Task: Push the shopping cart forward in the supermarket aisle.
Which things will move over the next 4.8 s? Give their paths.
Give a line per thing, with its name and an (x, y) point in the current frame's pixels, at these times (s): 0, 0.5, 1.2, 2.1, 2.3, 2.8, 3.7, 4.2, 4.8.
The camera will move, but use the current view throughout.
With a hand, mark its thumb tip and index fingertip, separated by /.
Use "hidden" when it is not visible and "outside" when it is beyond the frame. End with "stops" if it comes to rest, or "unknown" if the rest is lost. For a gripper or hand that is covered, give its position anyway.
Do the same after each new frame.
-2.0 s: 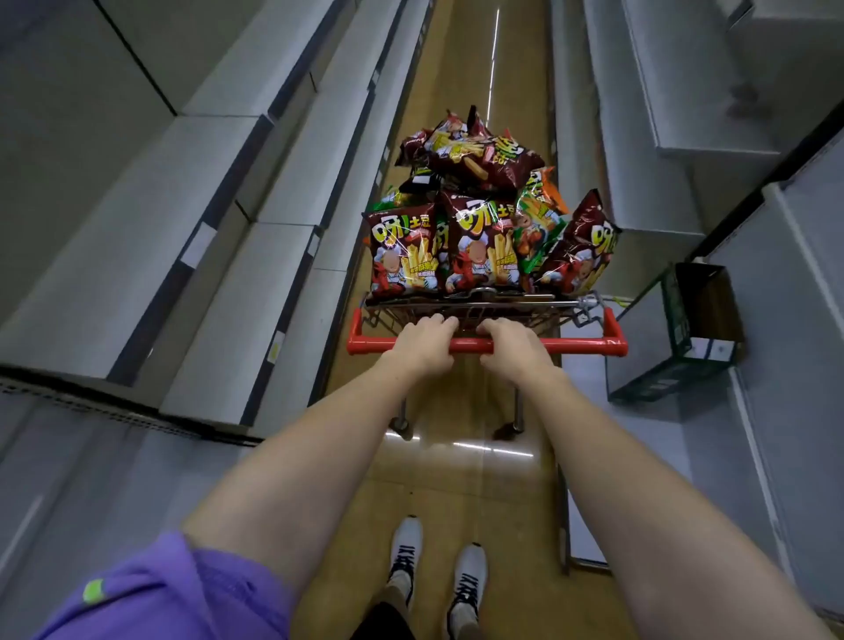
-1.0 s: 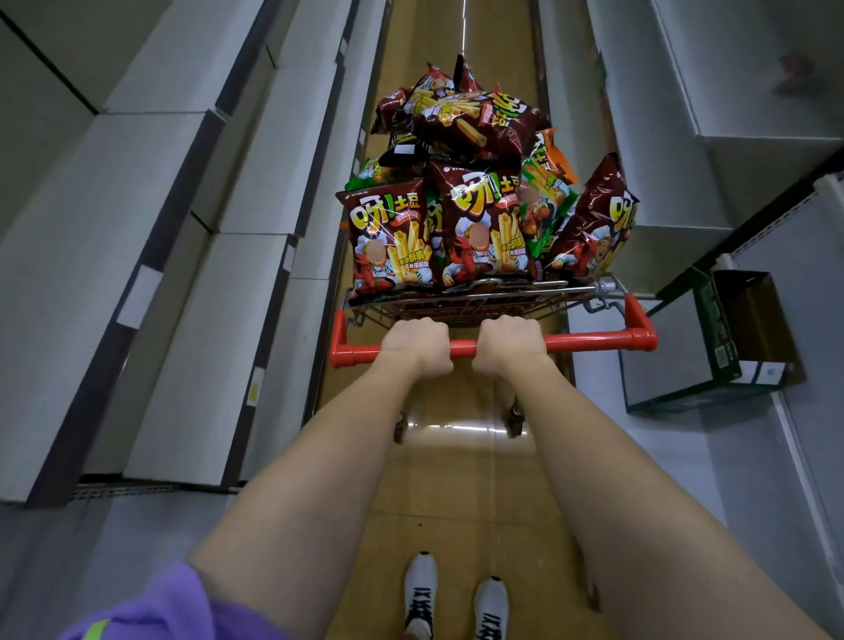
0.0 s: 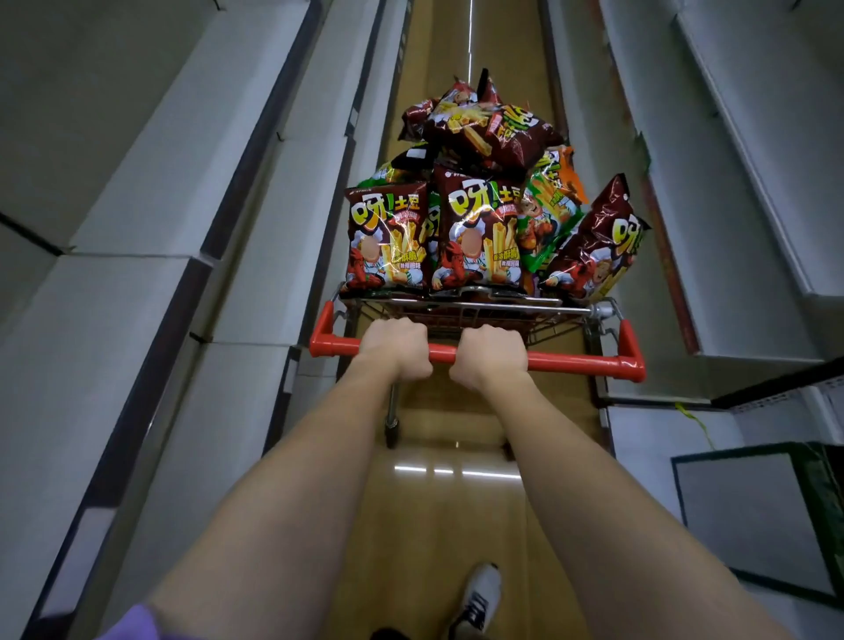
shopping cart with red handle: (480, 271) (496, 153) (515, 41) outside outside outside outside outside outside
left hand: (421, 359)/(417, 355) (455, 225)/(450, 222) (479, 102)/(474, 99) (503, 3)/(500, 0) outside outside outside outside outside
right hand: (462, 361)/(468, 359) (485, 228)/(492, 227) (506, 103)/(511, 104) (525, 2)/(529, 1) outside outside outside outside outside

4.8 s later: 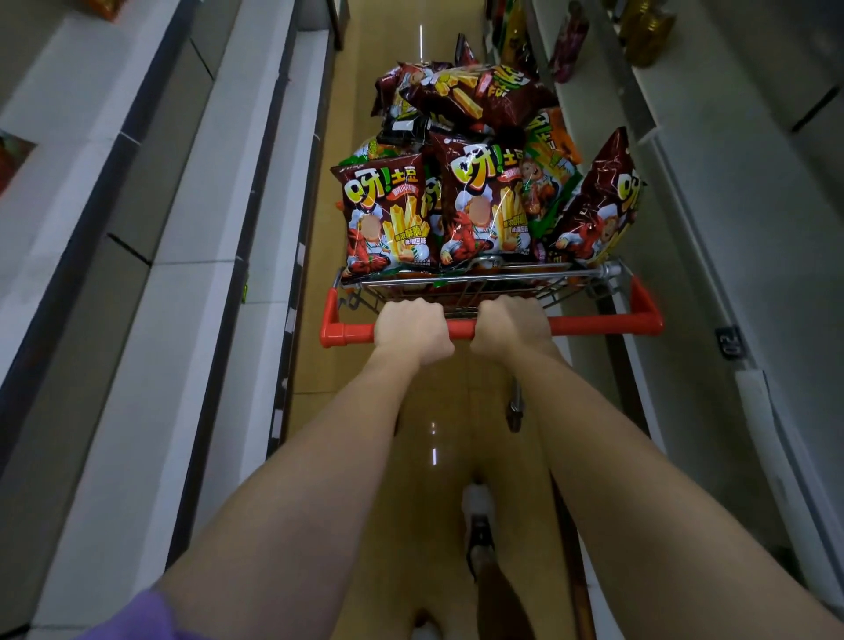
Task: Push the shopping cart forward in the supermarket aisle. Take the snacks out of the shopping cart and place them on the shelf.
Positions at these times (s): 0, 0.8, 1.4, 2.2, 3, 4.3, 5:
shopping cart with red handle: (483, 244) (471, 53) outside outside outside outside outside
left hand: (439, 336)/(430, 336) (442, 100)/(436, 96) (438, 3)/(431, 0) outside outside outside outside
right hand: (477, 335)/(486, 332) (469, 101)/(475, 94) (461, 4)/outside outside outside outside outside

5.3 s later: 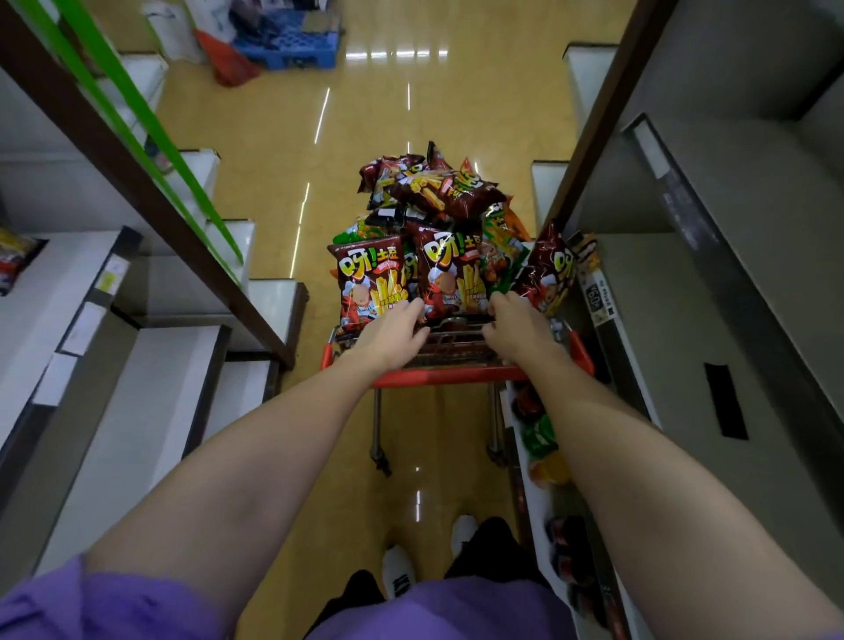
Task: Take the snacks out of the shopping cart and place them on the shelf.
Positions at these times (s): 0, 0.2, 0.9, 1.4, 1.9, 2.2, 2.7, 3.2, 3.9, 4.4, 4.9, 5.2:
maroon potato snack bag: (451, 272) (451, 272) (460, 267) (461, 266) (410, 265) (320, 291) (141, 346) (12, 381) outside outside outside outside
maroon potato snack bag: (546, 271) (546, 271) (553, 255) (547, 254) (486, 249) (392, 260) (216, 290) (104, 299) (10, 338) outside outside outside
left hand: (429, 324)/(419, 319) (448, 299)/(433, 278) (483, 275)/(420, 244) (484, 278)/(425, 239) (434, 280)/(366, 239) (344, 300)/(261, 269) (183, 347)/(67, 340) (59, 370)/outside outside outside outside outside
right hand: (487, 321)/(492, 306) (500, 315)/(515, 292) (519, 274)/(568, 279) (509, 284)/(562, 283) (453, 296)/(517, 251) (379, 312)/(425, 241) (228, 348)/(251, 255) (124, 361)/(130, 267) (44, 399)/(23, 319) outside outside outside

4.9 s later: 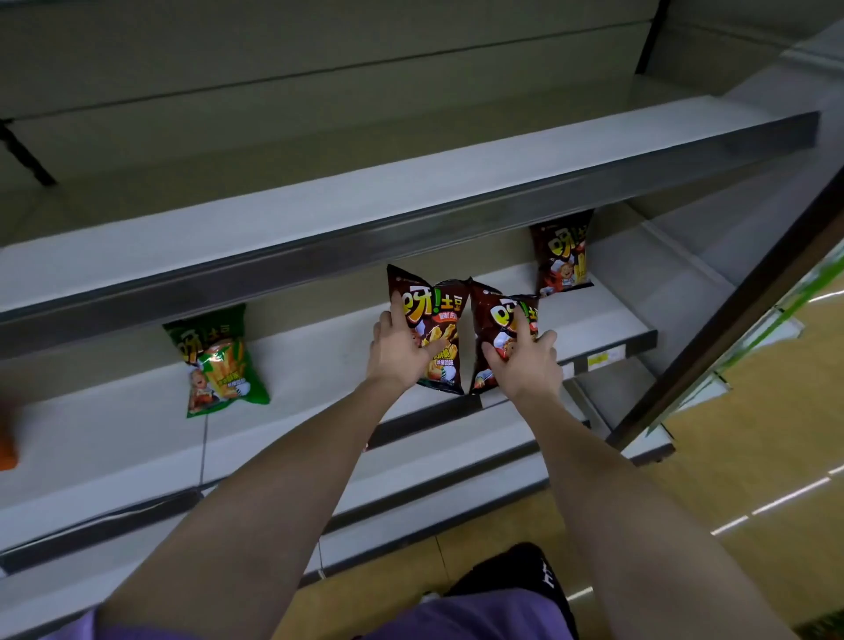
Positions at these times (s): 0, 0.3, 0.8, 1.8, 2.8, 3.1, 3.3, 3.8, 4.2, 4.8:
maroon potato snack bag: (429, 327) (430, 315) (446, 313) (440, 297) (434, 297) (440, 305) stops
maroon potato snack bag: (501, 331) (509, 325) (520, 303) (509, 271) (503, 277) (509, 284) (509, 288) stops
left hand: (444, 339)/(396, 293) (448, 314)/(401, 289) (463, 309)/(423, 290) (466, 299)/(418, 289) (454, 303)/(420, 297) (434, 297)/(406, 299) (443, 300)/(444, 310) (529, 350)/(528, 352) (647, 468)/(645, 470) outside
right hand: (484, 343)/(521, 310) (494, 336)/(544, 314) (501, 315)/(550, 297) (514, 281)/(531, 263) (512, 280)/(528, 255) (510, 286)/(536, 268) (514, 287)/(533, 265) (591, 380)/(606, 373) (715, 533)/(748, 535) outside

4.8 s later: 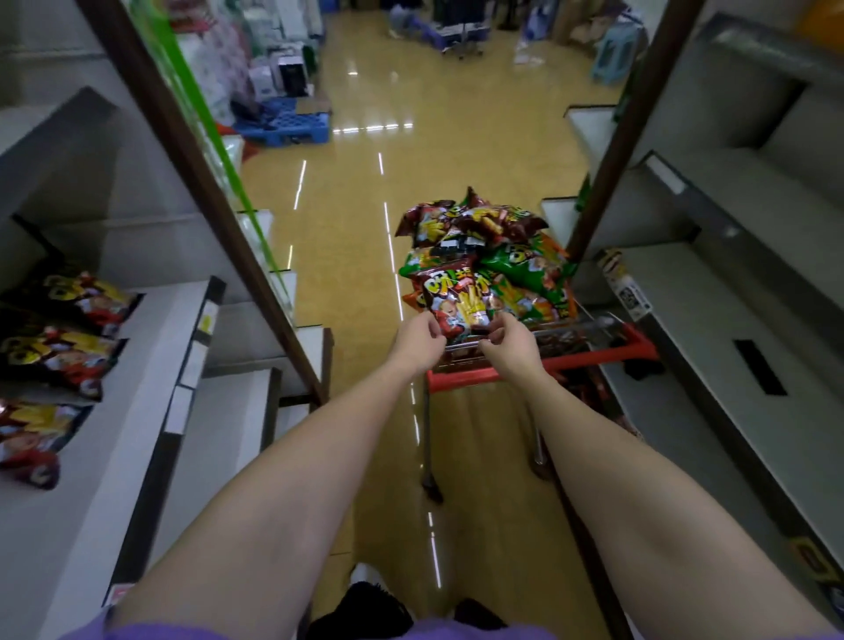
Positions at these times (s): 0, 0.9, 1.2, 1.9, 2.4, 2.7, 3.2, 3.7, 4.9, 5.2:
maroon potato snack bag: (458, 298) (458, 298) (458, 298) (457, 304) (454, 304) (455, 306) (458, 304) (444, 311) (136, 526) (82, 542)
maroon potato snack bag: (501, 222) (501, 222) (501, 222) (521, 202) (512, 211) (515, 214) (523, 212) (500, 244) (190, 403) (125, 408)
left hand: (437, 337)/(438, 336) (442, 306)/(433, 293) (461, 285)/(443, 267) (479, 277)/(433, 262) (478, 277)/(436, 267) (479, 278)/(438, 268) (479, 278)/(438, 268) (455, 281)/(422, 274) (103, 501)/(58, 551) (46, 511)/outside
right hand: (482, 340)/(491, 331) (505, 296)/(514, 284) (506, 256)/(510, 243) (484, 206)/(490, 183) (501, 230)/(492, 210) (507, 228)/(496, 219) (510, 219)/(503, 215) (482, 218)/(492, 224) (219, 354)/(232, 364) (162, 364)/(168, 381)

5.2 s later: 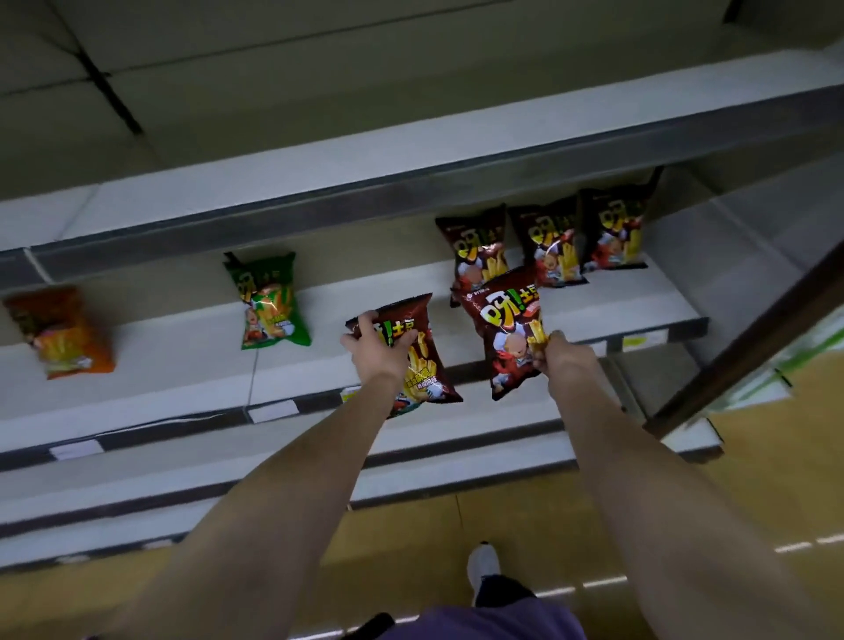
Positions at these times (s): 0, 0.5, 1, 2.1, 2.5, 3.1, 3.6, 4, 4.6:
maroon potato snack bag: (406, 354) (411, 331) (401, 323) (402, 325) (376, 311) (339, 285) stops
maroon potato snack bag: (508, 327) (478, 313) (471, 312) (477, 316) (443, 296) (412, 275) stops
left hand: (414, 329)/(383, 319) (421, 309)/(388, 297) (412, 309)/(380, 292) (405, 326)/(372, 323) (384, 319)/(358, 315) (352, 300)/(330, 292) (348, 307)/(323, 289) (362, 313)/(354, 307) (478, 357)/(472, 358)
right hand: (558, 336)/(542, 349) (512, 318)/(510, 328) (460, 319)/(463, 313) (460, 323)/(496, 312) (434, 303)/(468, 271) (407, 285)/(441, 267) (421, 287)/(439, 270) (433, 293)/(442, 296) (544, 373)/(557, 367)

